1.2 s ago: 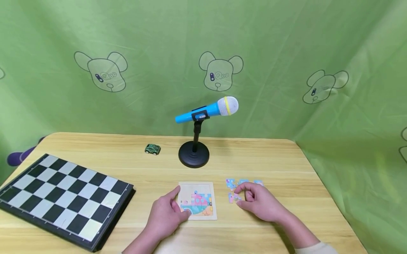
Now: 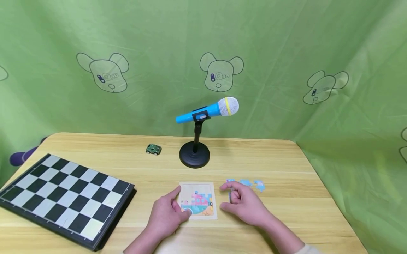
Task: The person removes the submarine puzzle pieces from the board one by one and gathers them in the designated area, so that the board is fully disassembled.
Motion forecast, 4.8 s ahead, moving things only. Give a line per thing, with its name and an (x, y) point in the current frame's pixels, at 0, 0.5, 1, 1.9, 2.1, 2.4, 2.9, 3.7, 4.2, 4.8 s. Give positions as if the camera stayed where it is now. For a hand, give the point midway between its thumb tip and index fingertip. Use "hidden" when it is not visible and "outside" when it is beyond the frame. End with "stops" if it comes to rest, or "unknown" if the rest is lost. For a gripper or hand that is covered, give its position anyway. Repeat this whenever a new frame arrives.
pink puzzle piece with porthole: (198, 198) (198, 198) (198, 199) (197, 198) (197, 198) (197, 199) (197, 199) (198, 202) (218, 196) (241, 198)
right hand: (230, 197) (212, 198) (206, 199) (205, 200) (206, 201) (206, 201) (207, 202) (210, 203) (230, 199) (252, 199)

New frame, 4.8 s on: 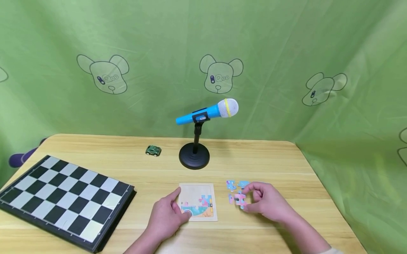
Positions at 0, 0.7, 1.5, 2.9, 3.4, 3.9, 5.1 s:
pink puzzle piece with porthole: (240, 200) (249, 200) stops
right hand: (252, 200) (259, 200) (259, 200) (219, 200) (214, 202) stops

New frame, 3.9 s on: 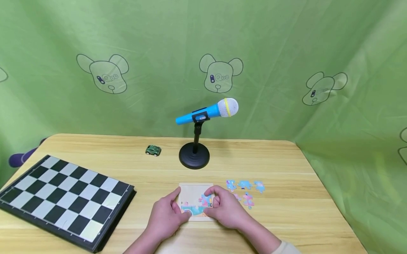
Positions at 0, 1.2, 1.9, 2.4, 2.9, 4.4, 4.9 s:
blue and pink puzzle piece: (206, 200) (203, 203) (207, 202) (226, 201) (247, 199) (262, 200) (263, 200)
right hand: (214, 201) (216, 202) (220, 202) (239, 202) (259, 201) (274, 200) (274, 199)

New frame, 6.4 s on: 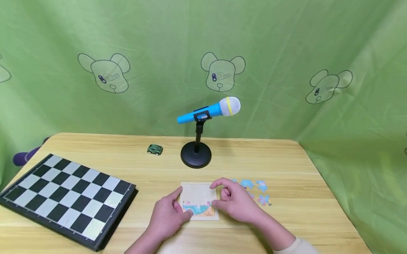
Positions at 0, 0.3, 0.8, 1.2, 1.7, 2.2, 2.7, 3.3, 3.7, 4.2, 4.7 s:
right hand: (221, 194) (212, 200) (211, 204) (211, 204) (210, 204) (201, 204) stops

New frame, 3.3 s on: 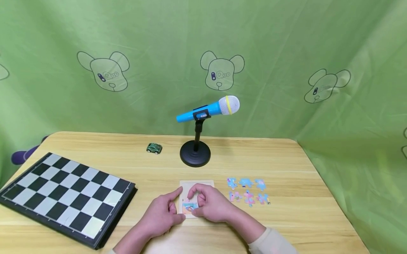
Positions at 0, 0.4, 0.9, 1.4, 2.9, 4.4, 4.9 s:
orange and teal corner puzzle piece: (188, 207) (185, 206) (186, 206) (188, 206) (207, 208) (236, 213) hidden
right hand: (200, 204) (200, 203) (200, 206) (200, 204) (218, 209) (248, 213) (227, 204)

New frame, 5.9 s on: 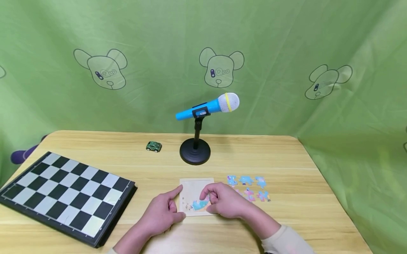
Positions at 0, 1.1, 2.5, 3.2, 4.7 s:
teal edge puzzle piece: (200, 205) (198, 205) (196, 204) (218, 204) (253, 212)
right hand: (214, 205) (211, 205) (209, 204) (232, 204) (265, 213)

